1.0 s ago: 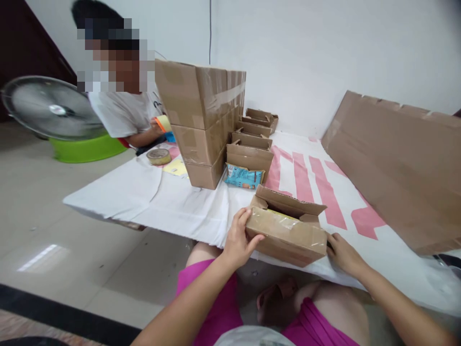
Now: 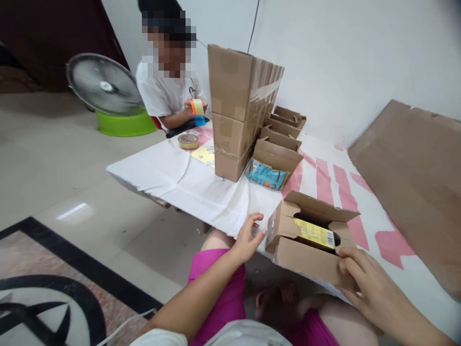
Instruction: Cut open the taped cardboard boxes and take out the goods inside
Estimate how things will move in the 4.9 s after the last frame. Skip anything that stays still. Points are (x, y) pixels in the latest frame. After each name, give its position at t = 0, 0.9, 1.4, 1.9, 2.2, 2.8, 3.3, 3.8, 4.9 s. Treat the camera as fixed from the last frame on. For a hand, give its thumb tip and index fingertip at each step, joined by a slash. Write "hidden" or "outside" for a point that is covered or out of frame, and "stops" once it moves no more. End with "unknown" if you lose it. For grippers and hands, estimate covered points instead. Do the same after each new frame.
small brown cardboard box: (311, 238) (311, 240) (319, 235) (319, 235) (320, 234) (315, 232) (316, 243) (306, 232) (279, 188)
yellow snack box: (314, 234) (314, 234) (314, 234) (314, 234) (314, 234) (316, 227) (319, 240) (356, 226) (321, 250)
small white label sticker: (272, 224) (264, 214) (335, 303) (408, 319) (411, 321) stops
left hand: (264, 230)/(264, 218) (259, 222)/(264, 223) (313, 300)/(322, 310) (280, 246)/(287, 238) (288, 244)/(293, 242) (280, 247)/(298, 244) (285, 265)/(278, 205) (274, 252)/(269, 203) (262, 228)/(264, 218)
right hand: (342, 281)/(344, 279) (341, 284)/(344, 280) (336, 304)/(336, 314) (405, 312)/(415, 325) (414, 301)/(420, 310) (324, 241)/(320, 220) (323, 248)/(322, 232) (381, 250)/(385, 235) (333, 266)/(348, 247)

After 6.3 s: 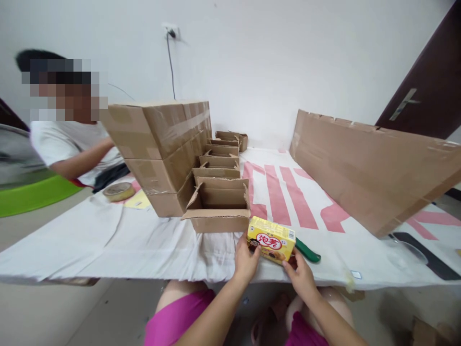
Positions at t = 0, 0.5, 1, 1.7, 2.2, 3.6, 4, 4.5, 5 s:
yellow snack box: (271, 240) (286, 190) (291, 209) (231, 243) (227, 246) stops
left hand: (258, 244)/(251, 229) (275, 200)/(264, 186) (280, 227)/(270, 205) (218, 253)/(206, 242) (189, 219)/(182, 206) (198, 201)/(200, 199) (197, 202)/(200, 200) (196, 205)/(198, 203) (196, 206)/(197, 204)
right hand: (285, 258)/(288, 244) (295, 198)/(296, 194) (295, 219)/(296, 216) (253, 255)/(250, 242) (253, 257)/(250, 249) (224, 206)/(221, 204) (218, 201)/(219, 204) (229, 194)/(228, 197) (334, 243)/(332, 246)

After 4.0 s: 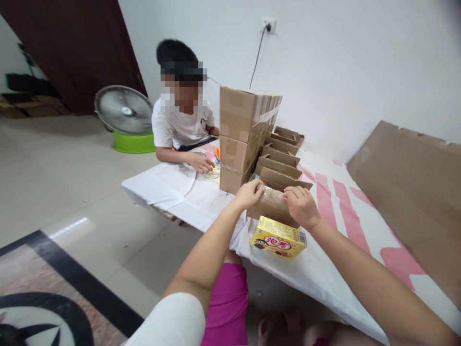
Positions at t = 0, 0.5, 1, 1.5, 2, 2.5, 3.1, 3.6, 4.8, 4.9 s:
small brown cardboard box: (276, 205) (279, 199) (278, 199) (281, 201) (283, 212) (283, 225) (281, 217) stops
left hand: (263, 189)/(264, 188) (262, 191)/(263, 191) (262, 193)/(260, 190) (263, 196)/(260, 195) (260, 211)/(256, 217) (272, 225)/(273, 208) (279, 248)/(275, 235) (273, 223)/(276, 225) (271, 229)/(280, 236) (271, 230)/(280, 236)
right hand: (285, 196)/(283, 198) (300, 193)/(297, 195) (408, 297)/(403, 299) (402, 345)/(402, 341) (319, 226)/(323, 203) (311, 226)/(301, 212) (306, 236)/(299, 225) (303, 238)/(299, 228) (295, 245)/(296, 224) (300, 243)/(302, 221)

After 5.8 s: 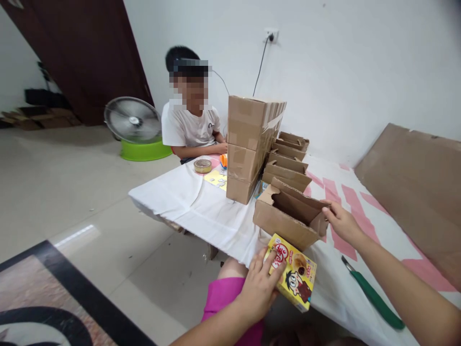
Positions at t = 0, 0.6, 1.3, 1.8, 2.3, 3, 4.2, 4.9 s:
small brown cardboard box: (290, 216) (290, 212) (288, 210) (287, 213) (289, 211) (289, 210) (284, 207) (279, 194)
yellow snack box: (290, 272) (285, 248) (274, 242) (275, 242) (274, 242) (273, 237) (271, 229) (272, 219)
left hand: (274, 287)/(285, 263) (278, 256)/(276, 238) (265, 245)/(261, 227) (264, 243)/(259, 224) (261, 241)/(257, 222) (259, 234)/(256, 218) (256, 230)/(250, 214) (257, 223)/(253, 212)
right hand: (325, 208)/(321, 203) (328, 214)/(324, 209) (313, 221)/(310, 211) (310, 225)/(301, 226) (310, 227)/(303, 222) (295, 253)/(306, 231) (286, 248)/(298, 231) (281, 233)/(287, 224)

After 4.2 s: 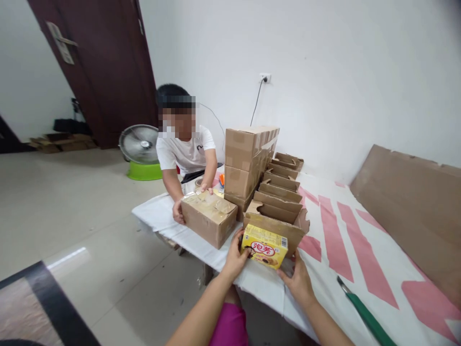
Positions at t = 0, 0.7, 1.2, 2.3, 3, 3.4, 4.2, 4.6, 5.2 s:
small brown cardboard box: (277, 224) (272, 211) stops
green utility knife: (365, 314) (365, 314) (365, 314) (365, 314) (365, 314) (365, 314) (365, 314) (359, 295) (351, 270)
yellow snack box: (264, 247) (266, 236) stops
cardboard box with glossy tape: (209, 217) (209, 217) (209, 217) (204, 242) (309, 290) (306, 288) (308, 288) stops
left hand: (250, 248)/(244, 231) (251, 241)/(248, 229) (249, 243)/(243, 226) (160, 236)/(160, 236) (272, 249)/(274, 251) (275, 248)/(274, 244) (279, 257)/(275, 256) (278, 253)/(276, 254) (279, 259)/(282, 248)
right hand: (280, 267)/(292, 249) (275, 252)/(281, 242) (280, 260)/(286, 254) (219, 270)/(244, 226) (337, 326)/(351, 292) (366, 324)/(353, 293) (357, 319)/(355, 301) (359, 319)/(354, 302) (360, 282)/(348, 263)

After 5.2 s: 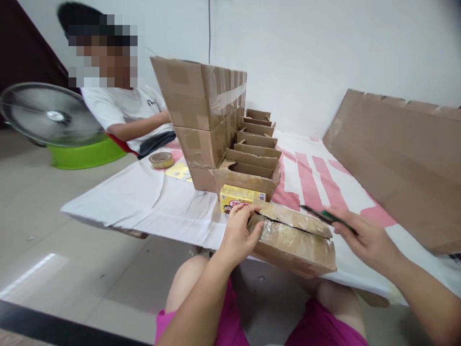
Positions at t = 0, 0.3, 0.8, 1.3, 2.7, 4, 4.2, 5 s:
green utility knife: (330, 218) (292, 225) (310, 228) (338, 219) hidden hidden hidden hidden
cardboard box with glossy tape: (292, 240) (291, 242) (290, 241) (290, 242) (301, 238) (302, 238) (301, 239) (287, 249)
small white label sticker: hidden hidden hidden hidden (260, 230) (263, 228) (262, 227) (274, 255)
left hand: (259, 222)/(261, 212) (260, 222)/(262, 212) (259, 223)/(263, 214) (261, 222)/(261, 212) (232, 203)/(230, 207) (270, 232)/(259, 225) (269, 229)/(258, 222) (266, 255)/(271, 256)
right hand: (337, 225)/(326, 211) (311, 229)/(294, 220) (337, 235)/(310, 224) (342, 225)/(334, 213) (329, 259)/(326, 223) (328, 259)/(326, 224) (327, 259)/(325, 224) (288, 266)/(285, 244)

